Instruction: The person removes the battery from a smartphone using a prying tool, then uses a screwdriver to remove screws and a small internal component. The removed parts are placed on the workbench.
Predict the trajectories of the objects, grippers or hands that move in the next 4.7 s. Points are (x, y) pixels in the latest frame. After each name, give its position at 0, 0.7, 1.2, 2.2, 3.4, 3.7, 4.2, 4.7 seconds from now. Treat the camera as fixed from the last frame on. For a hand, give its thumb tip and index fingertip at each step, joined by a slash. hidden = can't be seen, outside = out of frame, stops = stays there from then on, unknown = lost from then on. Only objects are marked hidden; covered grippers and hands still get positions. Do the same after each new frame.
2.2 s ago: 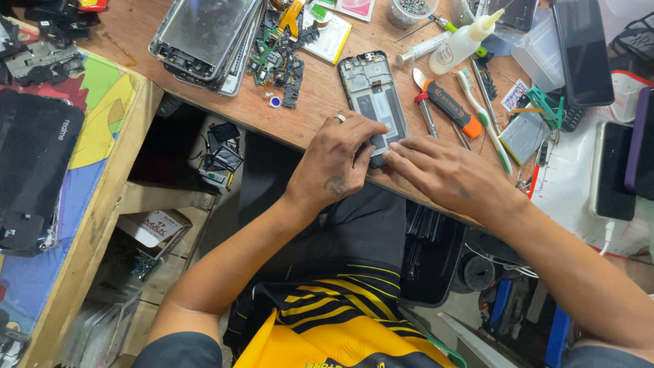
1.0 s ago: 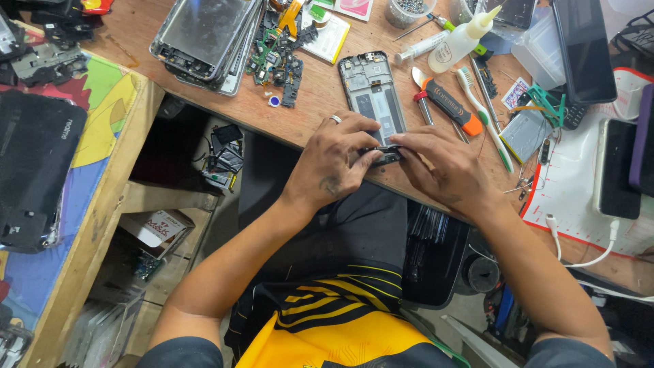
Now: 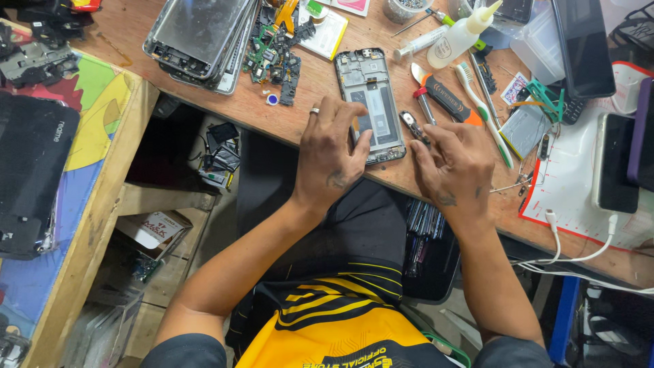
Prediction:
right hand: (418, 144)/(430, 130) (397, 153)/(400, 136) (401, 157)/(397, 141) (419, 147)/(423, 132) (413, 140)/(412, 125) (397, 159)/(398, 146) (380, 170)/(383, 150) (379, 177)/(377, 158)

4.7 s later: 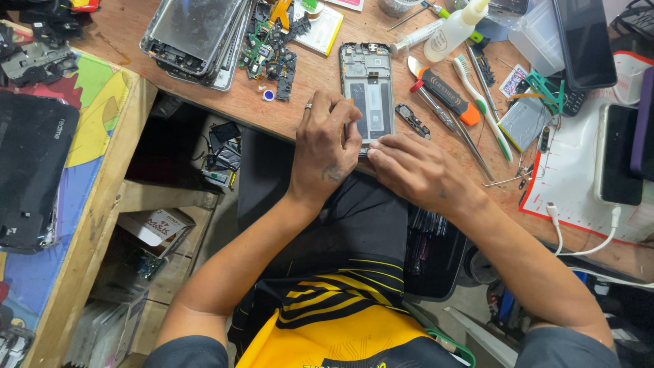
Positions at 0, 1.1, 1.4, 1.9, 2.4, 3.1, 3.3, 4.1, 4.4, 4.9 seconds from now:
orange and black prying tool: (445, 93) (445, 93) (445, 93) (445, 93) (445, 93) (445, 93) (445, 93) (447, 92) (466, 96) (463, 139)
left hand: (352, 125)/(354, 115) (354, 126)/(354, 116) (353, 124)/(354, 116) (353, 125)/(355, 116) (354, 125)/(356, 116) (352, 125)/(354, 115) (352, 127)/(356, 116) (391, 152)/(377, 141) stops
right hand: (376, 171)/(374, 151) (374, 165)/(379, 150) (374, 164)/(380, 149) (381, 161)/(380, 145) (377, 167)/(381, 145) (407, 145)/(407, 127) (397, 155)/(399, 138) (452, 112)/(462, 97) (472, 107)/(489, 98) (438, 141)/(445, 128)

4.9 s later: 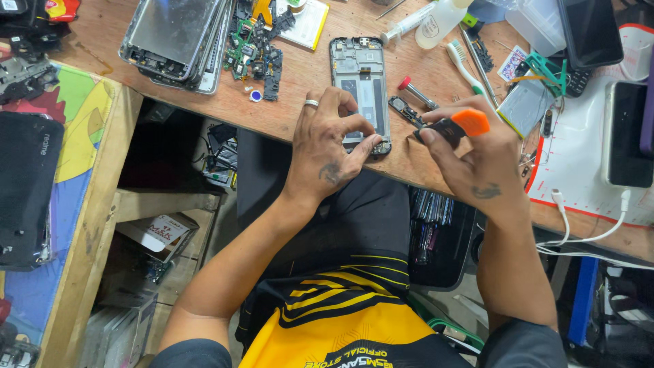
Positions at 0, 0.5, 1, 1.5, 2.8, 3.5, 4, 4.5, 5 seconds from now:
orange and black prying tool: (450, 129) (439, 138) (428, 109) (420, 88) (446, 107) (448, 121) (437, 119) (451, 111) (415, 87)
left hand: (377, 142)/(368, 137) (377, 141)/(367, 138) (376, 142)/(368, 137) (375, 141)/(367, 136) (377, 142)/(368, 137) (376, 142)/(366, 137) (371, 139)/(363, 136) (369, 162)/(360, 146) (369, 161)/(355, 147)
right hand: (427, 132)/(433, 118) (414, 146)/(415, 131) (406, 128)/(413, 113) (400, 105)/(411, 92) (418, 117)/(433, 103) (422, 120)/(435, 113) (419, 124)/(419, 124) (431, 113)/(439, 98) (413, 122)/(424, 104)

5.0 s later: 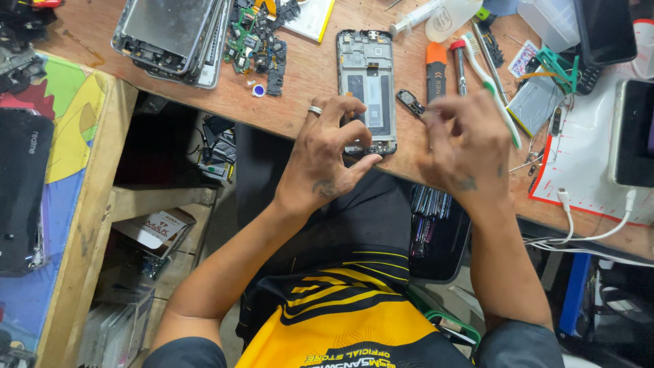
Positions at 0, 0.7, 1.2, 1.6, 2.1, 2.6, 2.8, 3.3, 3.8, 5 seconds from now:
opened smartphone frame: (366, 91) (363, 91) (363, 94) (363, 94) (363, 94) (363, 94) (365, 94) (356, 92) (352, 88) (348, 79)
small charging port circuit board: (381, 147) (381, 147) (375, 141) (291, 79) (234, 43) hidden hidden hidden hidden hidden
translucent battery film with orange tab: hidden hidden hidden (364, 104) (364, 104) (364, 104) (364, 104) (364, 104) (358, 103) (353, 94)
left hand: (375, 160)/(362, 146) (373, 158)/(366, 144) (363, 151)/(368, 133) (286, 86)/(282, 86) (230, 56)/(221, 30) (355, 126)/(340, 94) (360, 112)/(342, 99) (342, 102)/(333, 103) (318, 45)/(377, 51) (304, 33)/(371, 50)
right hand: (421, 120)/(434, 101) (397, 151)/(398, 142) (391, 143)/(393, 131) (359, 139)/(368, 112) (391, 131)/(394, 120) (417, 130)/(425, 116) (385, 131)/(406, 110) (394, 113)/(406, 114) (393, 120)/(411, 112) (367, 96)/(369, 94)

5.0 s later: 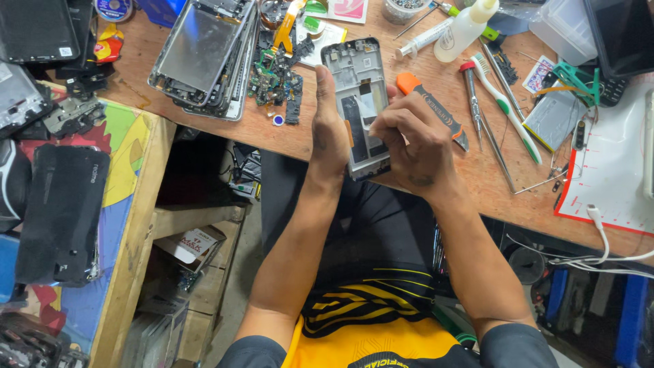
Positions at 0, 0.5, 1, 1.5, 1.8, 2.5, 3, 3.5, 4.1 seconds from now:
opened smartphone frame: (360, 106) (361, 105) (354, 102) (358, 104) (359, 104) (369, 101) (372, 103) (375, 106) (361, 113)
translucent battery film with orange tab: (363, 123) (367, 119) (365, 117) (373, 121) (378, 124) (384, 113) (385, 119) (386, 104) (461, 130)
left hand: (316, 71)/(380, 81) (319, 78)/(384, 88) (308, 77)/(376, 79) (319, 86)/(378, 84) (320, 88)/(378, 84) (334, 90)/(382, 83) (333, 89)/(386, 81) (336, 94)/(386, 87) (318, 82)/(390, 92)
right hand: (376, 125)/(377, 124) (368, 140)/(376, 137) (382, 132)/(396, 125) (382, 145)/(388, 145) (379, 155)/(386, 159) (401, 117)/(393, 121) (404, 121)/(395, 123) (421, 82)/(400, 77) (483, 134)/(495, 129)

